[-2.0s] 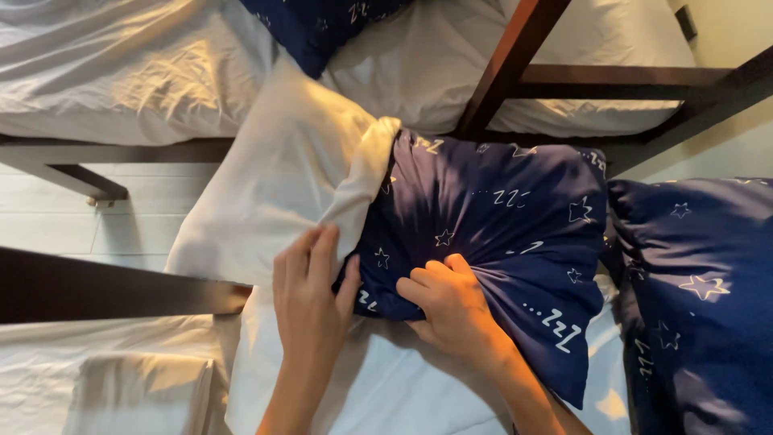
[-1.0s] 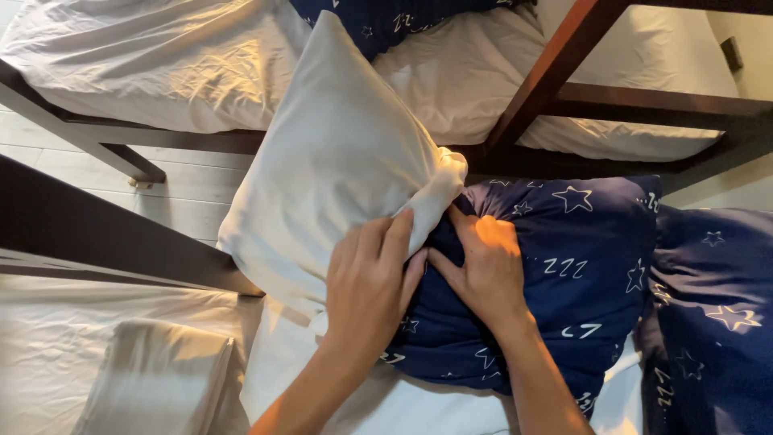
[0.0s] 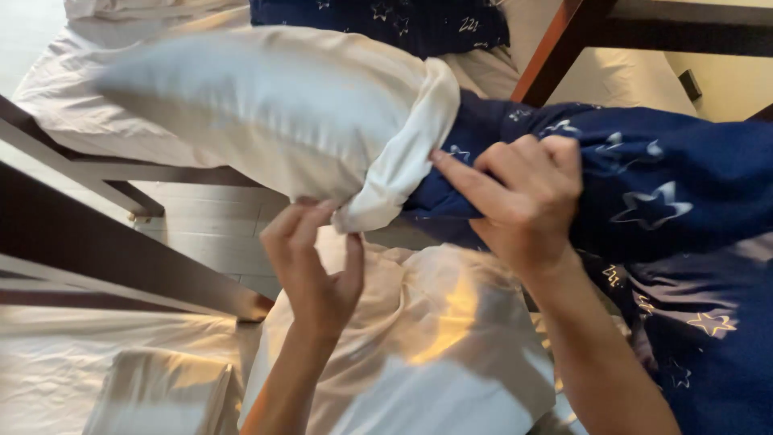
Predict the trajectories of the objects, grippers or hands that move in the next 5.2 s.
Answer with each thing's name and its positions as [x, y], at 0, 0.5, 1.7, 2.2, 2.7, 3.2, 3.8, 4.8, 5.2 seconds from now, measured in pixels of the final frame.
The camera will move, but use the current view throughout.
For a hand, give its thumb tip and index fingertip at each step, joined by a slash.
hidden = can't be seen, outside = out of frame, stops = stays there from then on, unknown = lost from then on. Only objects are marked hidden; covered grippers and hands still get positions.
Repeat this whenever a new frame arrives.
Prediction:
white pillowcase: [302, 115] [334, 209] [334, 204] [336, 206] [331, 196] [322, 121] [317, 193] [298, 231] [305, 250]
navy pillow with stars and Zzz print: [543, 175] [485, 235] [478, 253] [472, 277] [482, 282] [526, 150] [478, 228] [478, 255] [477, 271]
left hand: [352, 228]/[326, 204] [373, 271]/[371, 259] [369, 310]/[368, 318] [361, 296]/[339, 272] [382, 239]/[379, 247] [337, 235]/[332, 233] [352, 260]/[348, 246] [313, 290]/[340, 278] [357, 358]/[345, 364]
right hand: [466, 180]/[437, 153] [415, 285]/[406, 268] [436, 244]/[438, 216] [441, 204]/[456, 195] [439, 243]/[459, 219] [478, 212]/[487, 198] [410, 295]/[417, 280] [403, 310]/[411, 261] [417, 186]/[427, 158]

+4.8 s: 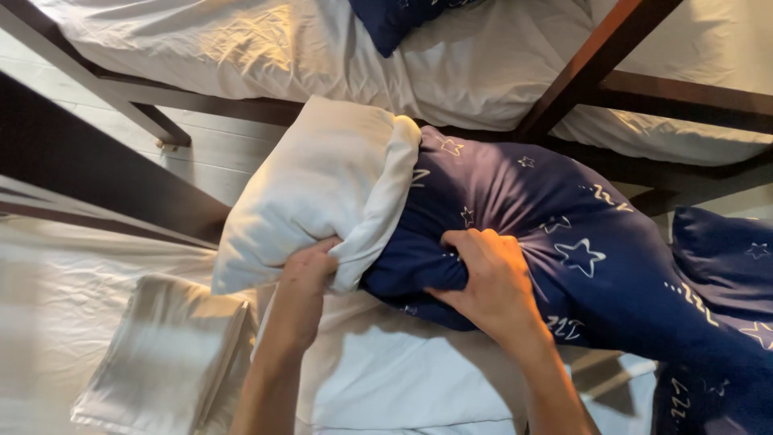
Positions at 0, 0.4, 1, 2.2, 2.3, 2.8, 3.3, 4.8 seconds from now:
white pillowcase: [326, 193] [331, 215] [360, 159] [345, 146] [356, 160] [360, 118] [348, 176] [342, 192]
navy pillow with stars and Zzz print: [519, 242] [516, 259] [518, 275] [545, 210] [552, 214] [600, 200] [533, 247] [508, 257]
left hand: [336, 257]/[365, 248] [375, 333]/[362, 336] [345, 263]/[320, 245] [366, 231]/[382, 215] [367, 240]/[387, 241] [384, 221]/[370, 197] [361, 245]/[357, 214] [329, 269]/[328, 265]
right hand: [428, 290]/[444, 240] [461, 158]/[476, 126] [475, 180]/[504, 170] [452, 229]/[477, 201] [455, 210]/[491, 145] [500, 173]/[488, 156] [404, 284]/[403, 247] [420, 160]/[432, 146]

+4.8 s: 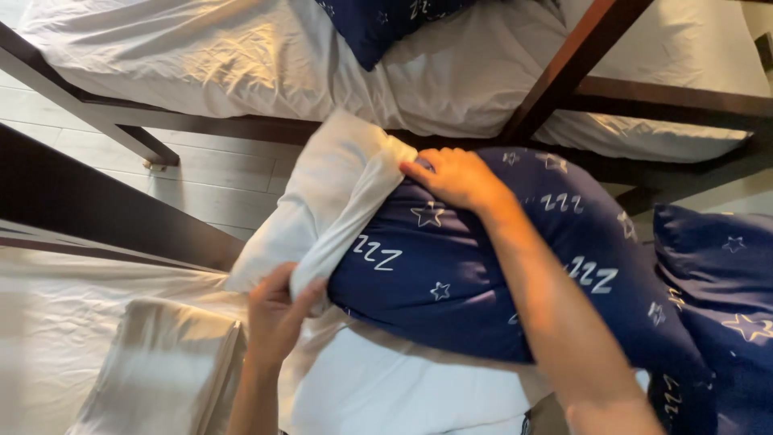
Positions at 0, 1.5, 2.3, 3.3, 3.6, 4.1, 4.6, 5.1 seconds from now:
white pillowcase: [329, 205] [341, 210] [332, 192] [339, 197] [361, 121] [368, 174] [331, 185] [340, 197]
navy pillow with stars and Zzz print: [495, 260] [522, 233] [520, 242] [501, 268] [512, 217] [527, 200] [533, 211] [545, 233]
left hand: [320, 283]/[319, 278] [340, 293]/[355, 262] [378, 264]/[358, 234] [339, 298]/[328, 317] [328, 247]/[306, 239] [364, 248]/[371, 237] [402, 255]/[388, 217] [357, 250]/[361, 221]
right hand: [404, 170]/[415, 155] [460, 239]/[498, 161] [416, 274]/[416, 239] [424, 184]/[426, 169] [479, 134]/[500, 96] [457, 232]/[461, 200] [426, 300]/[420, 261] [434, 247]/[437, 169]

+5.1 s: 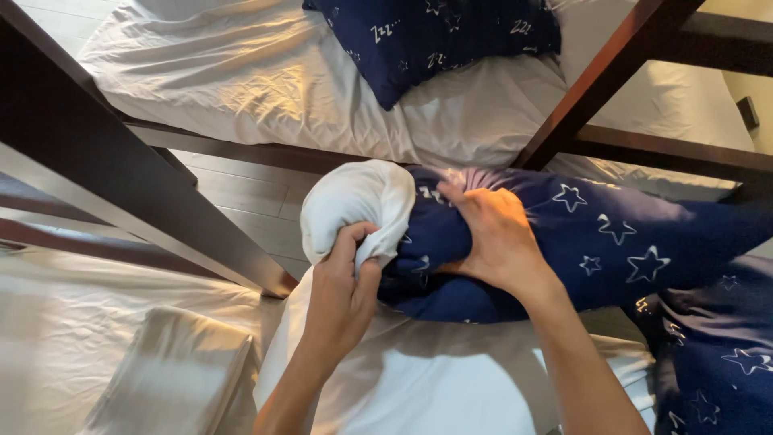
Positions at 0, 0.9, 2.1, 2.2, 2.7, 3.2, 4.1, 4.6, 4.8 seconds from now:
white pillowcase: [356, 208] [350, 203] [363, 201] [363, 213] [332, 239] [338, 221] [308, 224] [324, 226] [325, 234]
navy pillow with stars and Zzz print: [543, 248] [520, 287] [493, 296] [496, 309] [490, 342] [495, 342] [488, 322] [478, 303] [477, 298]
left hand: [369, 258]/[374, 231] [378, 266]/[346, 230] [308, 300]/[314, 289] [304, 312]/[311, 312] [260, 359]/[249, 329] [366, 251]/[351, 222] [383, 181]/[368, 191] [327, 172]/[352, 187] [337, 181]/[341, 194]
right hand: [441, 259]/[446, 187] [396, 336]/[392, 285] [424, 193]/[425, 169] [428, 205]/[430, 175] [391, 257]/[405, 218] [385, 259]/[400, 218] [386, 251]/[397, 211] [367, 213]/[392, 177] [354, 221]/[377, 193]

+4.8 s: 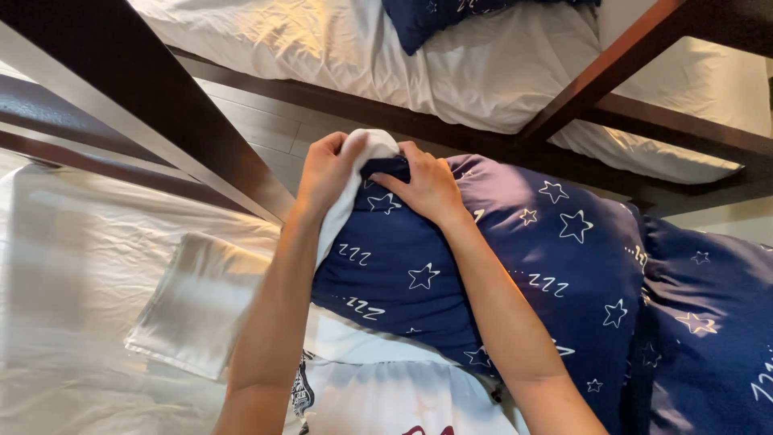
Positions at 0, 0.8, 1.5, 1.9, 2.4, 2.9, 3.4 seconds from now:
white pillowcase: [345, 187] [347, 197] [343, 198] [326, 200] [323, 185] [344, 178] [285, 158]
navy pillow with stars and Zzz print: [483, 260] [480, 260] [479, 264] [471, 254] [453, 247] [482, 233] [480, 125]
left hand: [362, 136]/[364, 150] [377, 131]/[363, 138] [356, 150]/[336, 131] [313, 278]/[271, 256] [277, 256]/[280, 239] [317, 221]/[321, 188] [311, 229]/[313, 213]
right hand: [375, 178]/[399, 152] [382, 183]/[398, 142] [386, 178]/[399, 149] [401, 158]/[412, 139] [416, 231]/[428, 196] [511, 286]/[517, 251] [565, 98]/[569, 67]

